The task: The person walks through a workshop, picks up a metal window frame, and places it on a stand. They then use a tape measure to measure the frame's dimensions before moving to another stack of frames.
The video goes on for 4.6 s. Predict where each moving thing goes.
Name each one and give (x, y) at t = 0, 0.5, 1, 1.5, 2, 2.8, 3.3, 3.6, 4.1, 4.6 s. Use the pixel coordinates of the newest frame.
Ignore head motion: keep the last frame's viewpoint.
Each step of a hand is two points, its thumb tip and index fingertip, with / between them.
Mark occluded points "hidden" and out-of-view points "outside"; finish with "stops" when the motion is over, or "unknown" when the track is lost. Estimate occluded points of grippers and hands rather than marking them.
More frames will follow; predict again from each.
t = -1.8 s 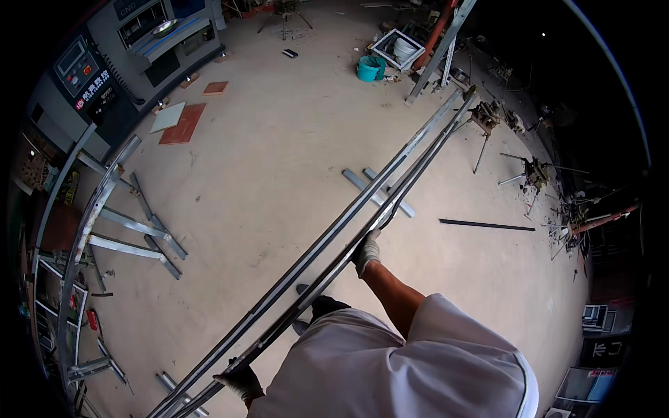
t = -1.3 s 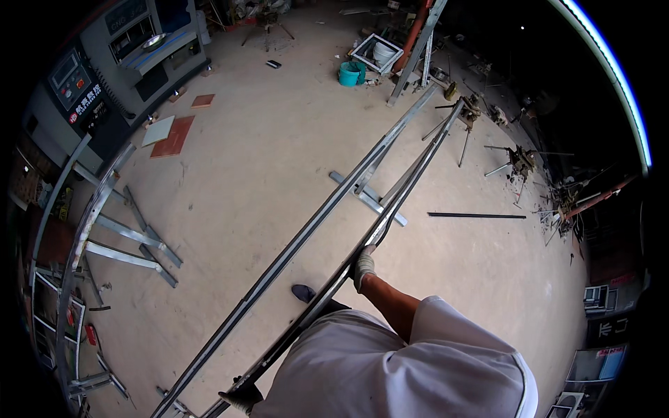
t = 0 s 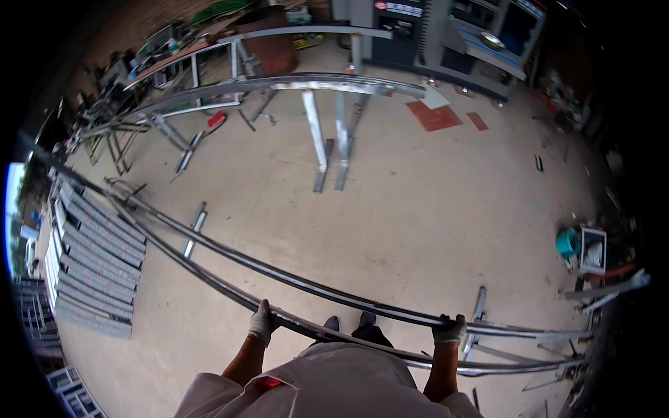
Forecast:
long steel trestle stand with dangling rubber strip: (324, 334) (306, 314) (320, 300) (316, 323) (295, 336) (354, 363) (356, 349) (399, 292) stops
long steel trestle stand: (319, 291) (312, 253) (301, 236) (322, 235) (318, 234) (392, 249) stops
left hand: (264, 300)/(272, 306) (270, 304)/(276, 310) (270, 300)/(278, 302) (289, 327)/(292, 329) (281, 344)/(288, 344) (264, 336)/(269, 338) (261, 330)/(270, 333) (281, 331)/(284, 333) (383, 321)/(378, 312) (521, 373)/(524, 364)
right hand: (459, 316)/(453, 317) (465, 275)/(456, 274) (469, 263)/(457, 265) (473, 261)/(459, 264) (471, 264)/(457, 269) (444, 377)/(467, 384) (450, 381)/(467, 386) (444, 382)/(460, 384) outside outside

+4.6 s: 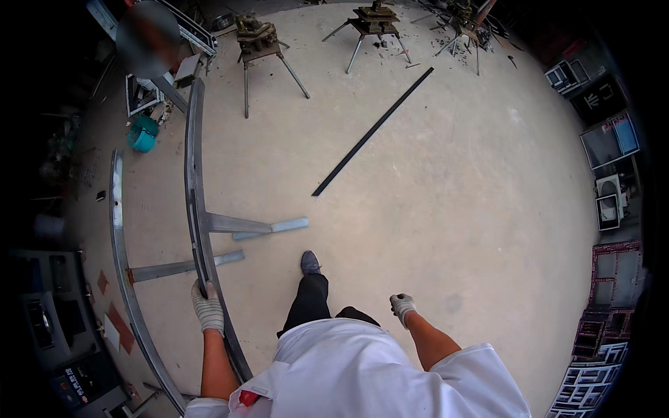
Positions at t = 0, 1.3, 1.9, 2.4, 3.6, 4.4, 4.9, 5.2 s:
long dark flat metal strip: (373, 130) (361, 155) (364, 155) (390, 134) (476, 178) (516, 214) (542, 205) (555, 196)
left hand: (208, 284)/(200, 279) (147, 242)/(138, 259) (142, 263)/(132, 270) (178, 223)/(161, 237) (214, 199)/(195, 193) (392, 214)/(383, 218) (449, 179)/(439, 181) (512, 168)/(504, 169)
right hand: (393, 297)/(392, 300) (324, 191)/(331, 198) (329, 191)/(331, 192) (362, 172)/(363, 181) (448, 286)/(451, 291) (480, 315)/(479, 320) (505, 291)/(502, 299) (527, 273)/(522, 282)

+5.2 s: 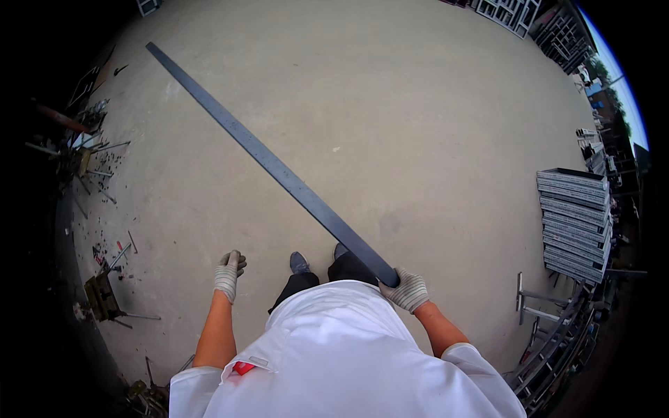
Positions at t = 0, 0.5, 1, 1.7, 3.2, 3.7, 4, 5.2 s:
long dark flat metal strip: (267, 159) (232, 136) (225, 126) (230, 75) (167, 45) (140, 46) (131, 49) (93, 87)
left hand: (235, 252)/(238, 253) (299, 126)/(310, 134) (280, 90)/(287, 95) (263, 30)/(273, 36) (181, 31)/(185, 35) (160, 42)/(163, 45) (123, 56)/(126, 58) (102, 70)/(105, 69)
right hand: (382, 284)/(393, 278) (396, 199)/(399, 197) (380, 124)/(382, 119) (346, 43)/(352, 45) outside outside (162, 3)/(164, 2) (111, 34)/(112, 33)

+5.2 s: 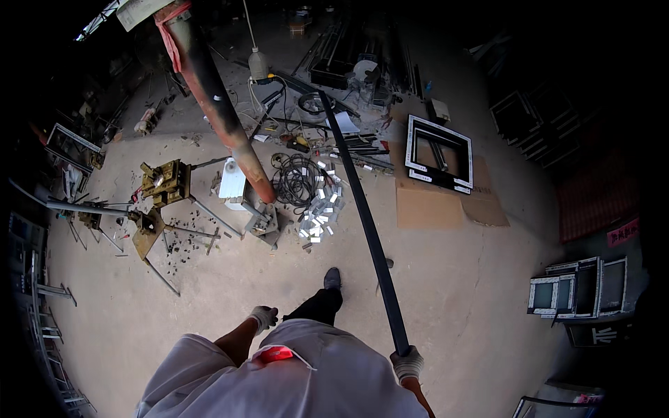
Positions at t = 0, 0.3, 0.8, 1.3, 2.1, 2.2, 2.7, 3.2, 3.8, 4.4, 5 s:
long dark flat metal strip: (366, 217) (361, 182) (346, 135) (335, 90) (334, 91) (334, 91) (334, 91) (334, 91) (334, 91) hidden hidden
left hand: (277, 310)/(277, 316) (291, 205)/(294, 211) (280, 292)/(284, 296) (323, 148)/(323, 152) (321, 196)/(324, 202) (314, 197)/(317, 201) (317, 263)/(322, 267) (322, 265)/(327, 266) (335, 304)/(339, 301) (355, 311)/(359, 308) (225, 357)/(230, 353)
right hand: (397, 354)/(405, 352) (412, 292)/(420, 290) (411, 181)/(416, 181) (387, 99)/(391, 100) (399, 156)/(403, 159) (403, 159)/(407, 162) (368, 149)/(370, 152) (369, 156)/(370, 158) (324, 174)/(326, 176) (275, 206)/(277, 204) (202, 238)/(205, 238)

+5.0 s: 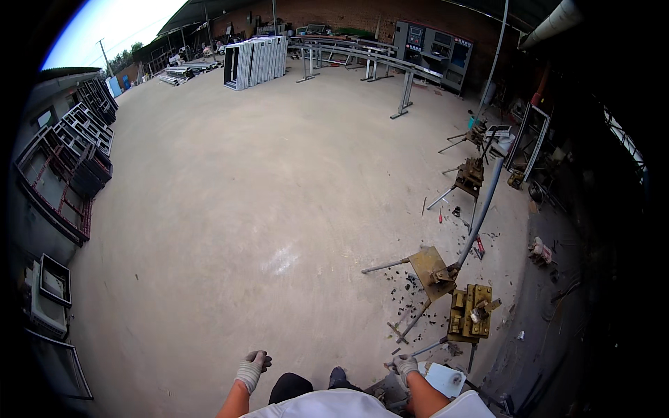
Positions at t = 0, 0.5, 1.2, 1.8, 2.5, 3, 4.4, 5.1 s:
left hand: (263, 353)/(266, 354) (245, 358)/(248, 366) (230, 287)/(236, 294) (216, 246)/(221, 252) (176, 191)/(179, 198) (180, 197)/(184, 204) (150, 154)/(153, 156) (123, 153)/(124, 154)
right hand: (393, 359)/(392, 359) (367, 325)/(368, 326) (327, 239)/(328, 240) (292, 192)/(294, 193) (256, 171)/(258, 172) (226, 146)/(228, 147) (173, 122)/(174, 124) (160, 126)/(161, 128)

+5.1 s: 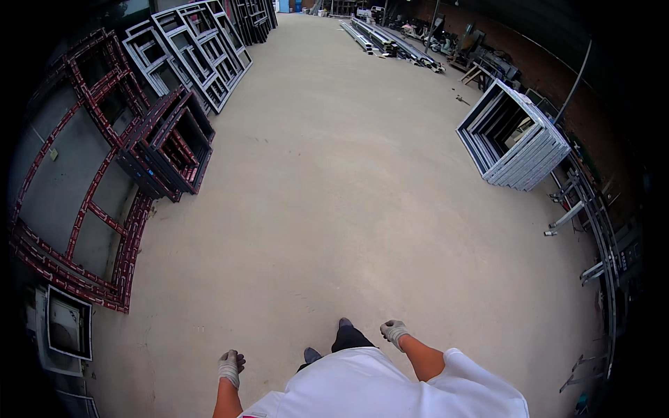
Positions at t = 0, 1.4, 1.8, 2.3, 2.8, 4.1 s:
left hand: (232, 351)/(236, 353) (248, 339)/(253, 342) (246, 333)/(253, 336) (255, 345)/(262, 347) (247, 348)/(252, 351) (233, 357)/(239, 360)
right hand: (382, 326)/(383, 328) (321, 242)/(322, 244) (310, 239)/(311, 238) (310, 244)/(312, 244) (306, 247)/(309, 250) (297, 260)/(301, 263)

